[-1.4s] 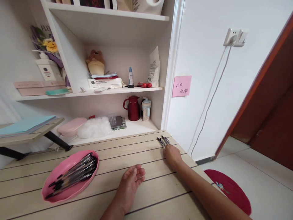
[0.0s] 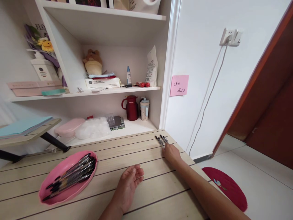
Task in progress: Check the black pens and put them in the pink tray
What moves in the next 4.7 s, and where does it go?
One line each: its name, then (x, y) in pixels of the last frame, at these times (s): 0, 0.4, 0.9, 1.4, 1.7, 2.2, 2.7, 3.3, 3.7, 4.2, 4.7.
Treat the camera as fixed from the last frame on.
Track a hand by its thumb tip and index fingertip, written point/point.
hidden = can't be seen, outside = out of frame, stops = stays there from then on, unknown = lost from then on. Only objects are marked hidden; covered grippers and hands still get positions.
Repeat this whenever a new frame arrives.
black gel pen: hidden hidden hidden hidden hidden (86, 161) (129, 181) (129, 186) stops
clear pen cap with black end: hidden hidden hidden hidden hidden (92, 155) (131, 162) (144, 154) (148, 152) (155, 151) (157, 145)
left hand: (135, 169)/(139, 167) (135, 169)/(140, 167) (135, 169)/(140, 167) (130, 165)/(132, 161) unknown
right hand: (165, 149)/(166, 150) (166, 149)/(167, 149) (165, 149)/(166, 149) (155, 164)/(157, 165) (145, 183)/(147, 182) (137, 175)/(140, 180) (130, 156)/(129, 160) (142, 147)/(141, 149) (146, 153)/(148, 153) (157, 147)/(158, 149) (159, 149)/(161, 150)

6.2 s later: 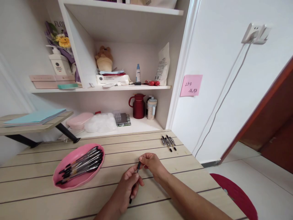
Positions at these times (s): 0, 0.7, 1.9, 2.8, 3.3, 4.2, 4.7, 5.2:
black gel pen: (135, 180) (135, 180) (135, 180) (135, 180) (135, 180) (135, 179) (130, 171) (162, 144)
left hand: (141, 174)/(142, 167) (140, 172)/(142, 168) (139, 172)/(142, 167) (139, 172)/(141, 166) (140, 172)/(141, 166) (139, 172)/(141, 166) (131, 166)/(130, 159) (131, 166)/(134, 161)
right hand: (139, 156)/(141, 162) (140, 156)/(140, 161) (143, 152)/(141, 154) (155, 161)/(153, 162) (168, 148)/(169, 150) (164, 149)/(165, 151) (138, 181)/(139, 186) (167, 152)/(167, 153)

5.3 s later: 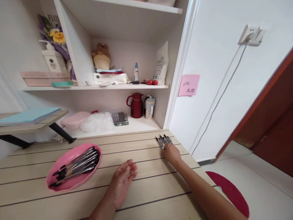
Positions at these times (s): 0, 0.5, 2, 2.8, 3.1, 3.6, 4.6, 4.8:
black gel pen: hidden hidden hidden (82, 162) (84, 159) (139, 178) (140, 189) (139, 187)
clear pen cap with black end: hidden hidden hidden hidden (98, 149) (145, 160) (156, 151) (160, 144)
right hand: (165, 151)/(165, 152) (166, 151)/(166, 151) (146, 174)/(147, 176) (166, 151)/(166, 152) (165, 149)/(166, 151) (143, 158)/(143, 165) (153, 151)/(153, 152) (160, 149)/(160, 147)

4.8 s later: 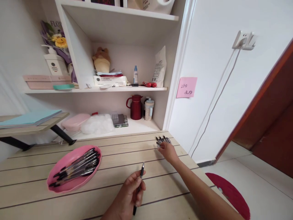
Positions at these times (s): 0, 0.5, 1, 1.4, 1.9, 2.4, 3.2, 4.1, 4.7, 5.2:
right hand: (159, 150)/(159, 148) (159, 145)/(160, 142) (164, 144)/(163, 144) (149, 153)/(150, 162) (142, 161)/(142, 167) (142, 162)/(144, 167) (142, 162)/(142, 167) (159, 158)/(156, 159) (163, 148)/(162, 149) (161, 147)/(161, 148)

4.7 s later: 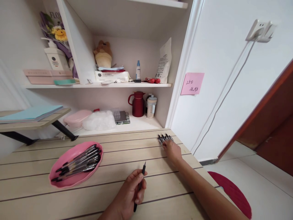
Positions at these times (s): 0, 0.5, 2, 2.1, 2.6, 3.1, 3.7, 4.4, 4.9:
black gel pen: (140, 186) (140, 186) (160, 143) stops
black gel pen: hidden hidden hidden hidden hidden hidden hidden (87, 157) (155, 182)
left hand: (143, 175)/(146, 175) (144, 175)/(146, 174) (137, 170)/(139, 164) (137, 170)/(139, 165) (138, 171)/(140, 165) (138, 171)/(140, 166) (121, 160)/(121, 153) (89, 161)/(87, 163) (160, 182)/(156, 182)
right hand: (165, 146)/(164, 147) (164, 145)/(163, 146) (165, 150)/(164, 149) (164, 150)/(163, 149) (169, 146)/(169, 149) (164, 150)/(165, 150) (155, 174)/(156, 175) (148, 190)/(148, 191) (157, 166)/(152, 171)

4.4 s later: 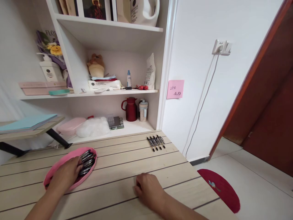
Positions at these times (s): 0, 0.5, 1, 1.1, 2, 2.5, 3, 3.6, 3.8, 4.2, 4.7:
black gel pen: (81, 161) (144, 177) (143, 184) (143, 187) (136, 186) (137, 186) (152, 182) (161, 182) (161, 183) (160, 180) (160, 180)
clear pen cap with black end: hidden (147, 162) (150, 161) (152, 158) (173, 155) (174, 153) stops
left hand: (84, 165)/(82, 167) (148, 176)/(145, 177) (147, 183)/(148, 176) (147, 183)/(148, 176) (140, 178)/(141, 171) (142, 178)/(142, 172) (156, 175)/(155, 171) (165, 173)/(164, 172) (166, 173)/(165, 172) (164, 171)/(164, 172) (163, 170)/(164, 172)
right hand: (139, 186)/(139, 188) (145, 162)/(141, 168) (150, 157)/(145, 164) (152, 155)/(147, 160) (175, 159)/(176, 162) (175, 157)/(177, 158) (168, 154)/(170, 160) (162, 157)/(162, 164) stops

